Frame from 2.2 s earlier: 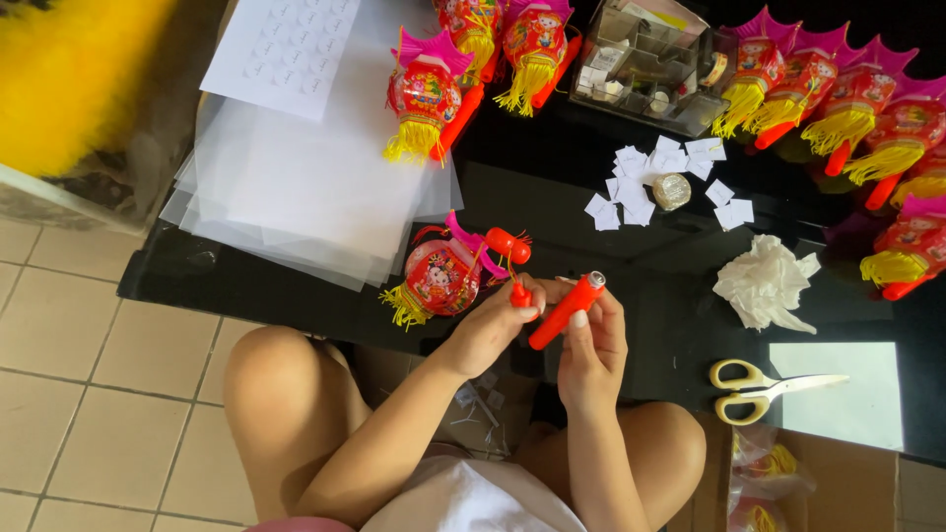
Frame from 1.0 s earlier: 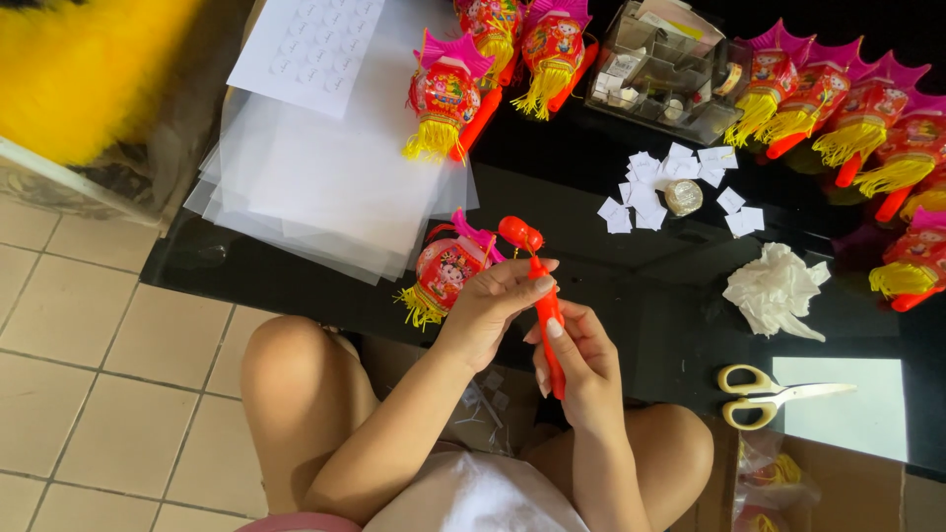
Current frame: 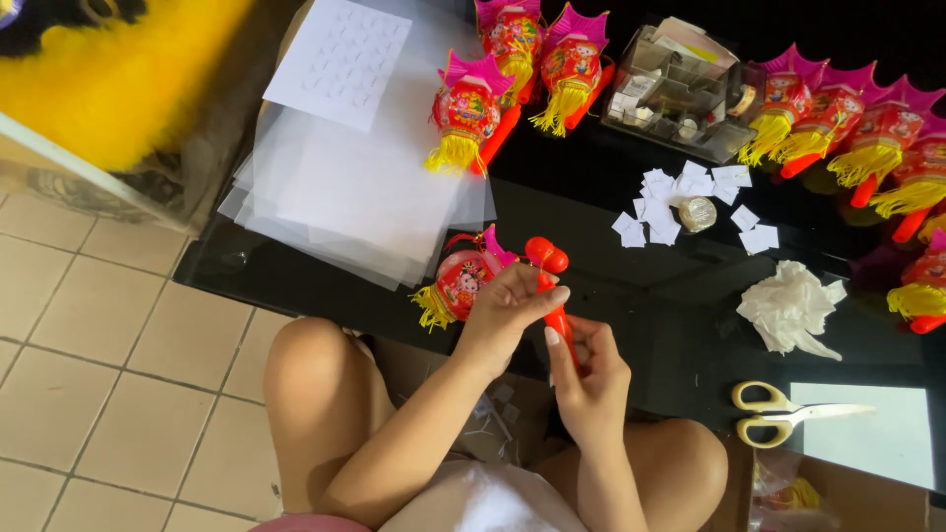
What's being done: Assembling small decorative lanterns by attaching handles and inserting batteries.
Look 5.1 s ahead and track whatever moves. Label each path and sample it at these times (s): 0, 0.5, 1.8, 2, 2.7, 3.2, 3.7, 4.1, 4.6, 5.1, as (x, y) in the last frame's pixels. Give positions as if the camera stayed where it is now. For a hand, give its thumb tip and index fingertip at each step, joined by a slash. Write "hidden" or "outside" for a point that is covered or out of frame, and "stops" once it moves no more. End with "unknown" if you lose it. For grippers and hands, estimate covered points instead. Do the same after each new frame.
red lantern with pink roof and yellow tassel: (464, 281) (464, 281) (464, 281) (464, 281) (478, 286) (514, 283) (506, 223) (502, 240) (512, 246) (523, 255)
red tube handle: (562, 332) (564, 364) (556, 332) (557, 330) (568, 355) (581, 311) (603, 258) (592, 272) stops
red handle cap with cord and heart bead: (545, 284) (552, 291) (536, 274) (532, 270) (561, 301) (571, 256) (604, 200) (596, 226) stops
left hand: (564, 294)/(549, 290) (552, 295)/(561, 279) (540, 282)/(543, 266) (538, 280)/(540, 262) (523, 309)/(520, 274) (523, 330)/(490, 234) (512, 227)/(506, 196) (493, 245)/(503, 214) (491, 245)/(510, 221) (501, 250)/(521, 232)
right hand: (553, 336)/(559, 329) (571, 339)/(556, 328) (580, 337)/(557, 350) (541, 349)/(569, 326) (573, 362)/(541, 335) (593, 298)/(565, 286) (614, 250)/(583, 238) (605, 269)/(574, 260) stops

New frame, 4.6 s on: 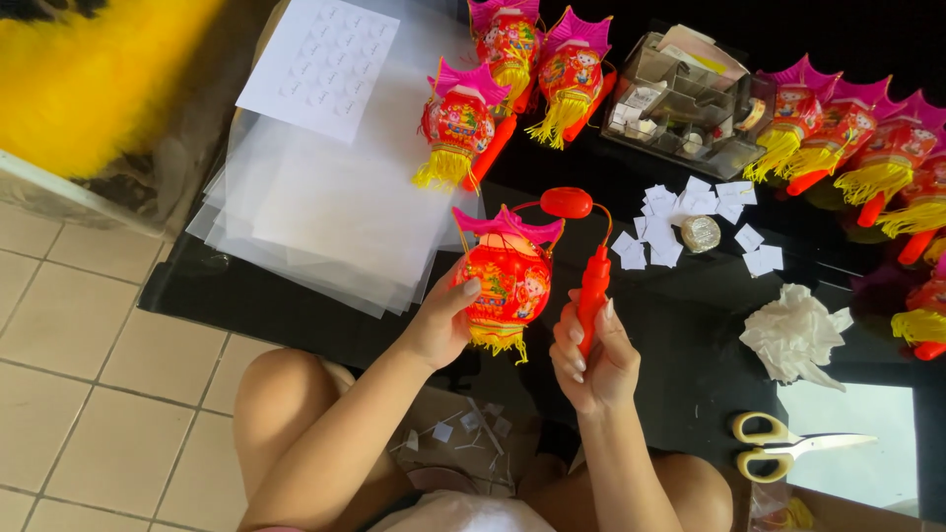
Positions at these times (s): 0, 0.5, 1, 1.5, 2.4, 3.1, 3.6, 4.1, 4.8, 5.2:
red lantern with pink roof and yellow tassel: (506, 281) (517, 291) (519, 293) (521, 293) (517, 322) (507, 299) (504, 285) (524, 294) (503, 269) (497, 264)
red tube handle: (591, 306) (592, 305) (590, 305) (580, 313) (599, 345) (555, 318) (552, 312) (566, 313) (574, 306) (589, 302)
red handle cap with cord and heart bead: (600, 260) (602, 258) (598, 260) (589, 264) (625, 353) (558, 264) (562, 260) (580, 259) (589, 253) (608, 262)
left hand: (483, 280)/(503, 250) (493, 287)/(515, 262) (497, 290)/(519, 266) (509, 312)/(519, 254) (498, 368)/(511, 265) (504, 296)/(488, 269) (537, 316)/(484, 259) (540, 332)/(513, 270) (514, 286)/(478, 252) (525, 331)/(483, 241)
right hand: (607, 303)/(574, 293) (610, 302)/(576, 295) (608, 302)/(571, 295) (597, 307)/(574, 296) (590, 340)/(581, 316) (572, 299)/(546, 291) (572, 294)/(549, 292) (587, 289)/(556, 281) (594, 286)/(568, 283) (606, 303)/(589, 281)

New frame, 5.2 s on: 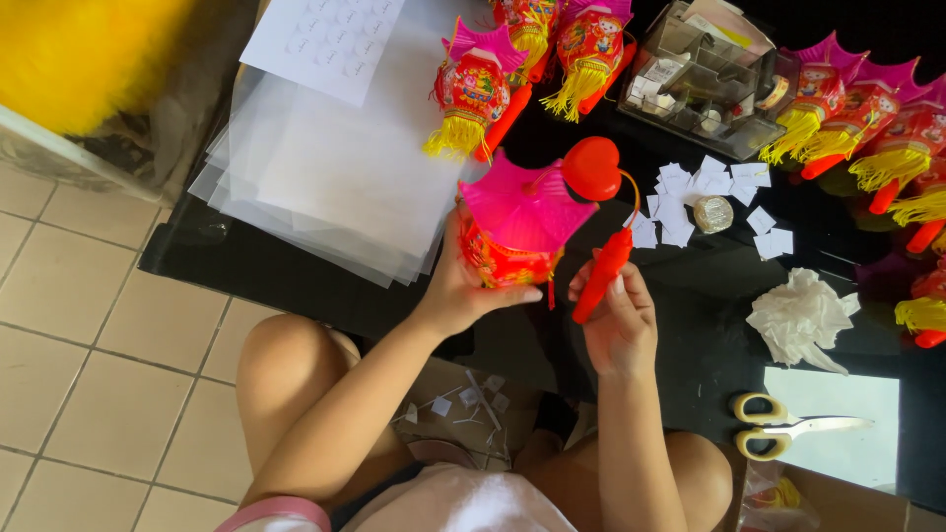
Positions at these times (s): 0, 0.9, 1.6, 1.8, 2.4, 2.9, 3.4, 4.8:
red lantern with pink roof and yellow tassel: (514, 233) (501, 314) (537, 247) (531, 239) (523, 254) (567, 290) stops
red tube handle: (600, 279) (632, 367) (595, 284) (598, 286) (576, 283) (582, 300) (581, 300) (576, 275)
red handle cap with cord and heart bead: (622, 239) (643, 371) (609, 228) (610, 232) (583, 230) (586, 240) (574, 233) (554, 214)
left hand: (537, 304)/(499, 212) (469, 281)/(541, 254) (496, 233)/(552, 250) (489, 223)/(557, 248) (519, 252)/(508, 254) (597, 264)/(585, 244) (581, 232)/(595, 228) (545, 212)/(571, 205)
right hand: (618, 280)/(601, 258) (643, 360)/(620, 342) (616, 260)/(584, 256) (619, 264)/(588, 256) (593, 264)/(568, 263) (600, 272)/(574, 268) (603, 281)/(561, 290) (575, 291)/(569, 301)

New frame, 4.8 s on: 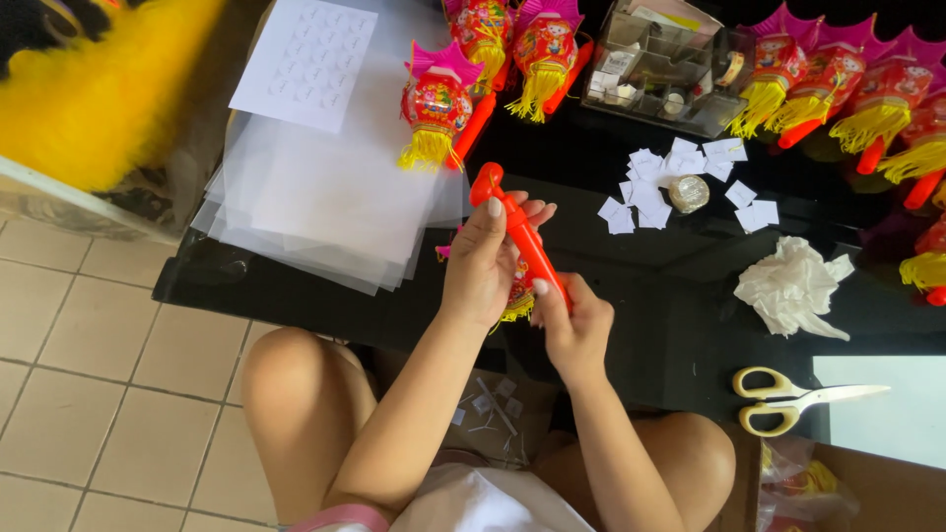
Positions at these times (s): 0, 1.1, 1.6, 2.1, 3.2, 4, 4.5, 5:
red tube handle: (538, 262) (547, 257) (551, 259) (538, 256) (548, 246) (614, 230) (539, 281) (586, 294)
red handle cap with cord and heart bead: (506, 205) (500, 204) (501, 205) (499, 206) (498, 217) (501, 210) (516, 230) (523, 222)
blue and white battery: hidden hidden hidden hidden (473, 255) (448, 257) (465, 274) (529, 268)
blue and white battery: hidden hidden hidden hidden hidden (507, 241) (524, 253) (567, 247)
left hand: (494, 203)/(522, 195) (484, 199)/(511, 188) (484, 200)/(511, 190) (481, 202)/(511, 192) (483, 204)/(504, 211) (488, 204)/(511, 206) (496, 221)/(523, 226) (507, 208)/(531, 214)
right hand: (542, 278)/(540, 289) (551, 272)/(558, 249) (546, 279)/(568, 262) (563, 276)/(539, 273) (532, 255)/(542, 226) (577, 205)/(567, 200) (519, 284)/(527, 256) (572, 265)/(572, 255)

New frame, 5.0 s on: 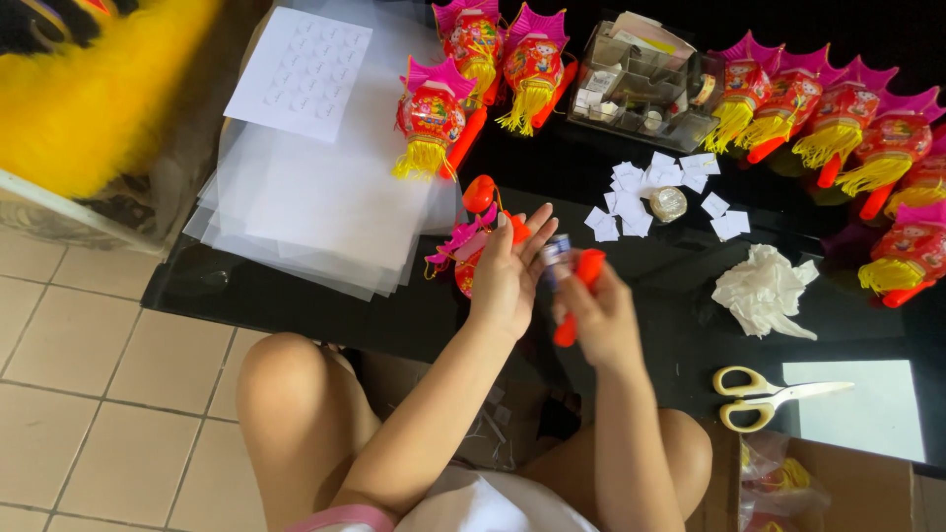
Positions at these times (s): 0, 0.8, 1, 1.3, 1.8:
red tube handle: (578, 297) (691, 278) (613, 323) (571, 308) (557, 311)
red handle cap with cord and heart bead: (517, 229) (506, 228) (515, 233) (512, 249) (508, 248)
blue and white battery: (551, 259) (631, 265) stops
blue and white battery: (563, 251) (653, 255) (683, 256) stops
left hand: (503, 216)/(525, 222) (493, 212)/(512, 216) (503, 218)/(520, 219) (503, 239)/(517, 232) (508, 246)/(515, 237)
right hand: (564, 270)/(564, 260) (699, 252)/(698, 244) (639, 303)/(632, 301) (563, 310)/(581, 303) (554, 318)/(569, 302)

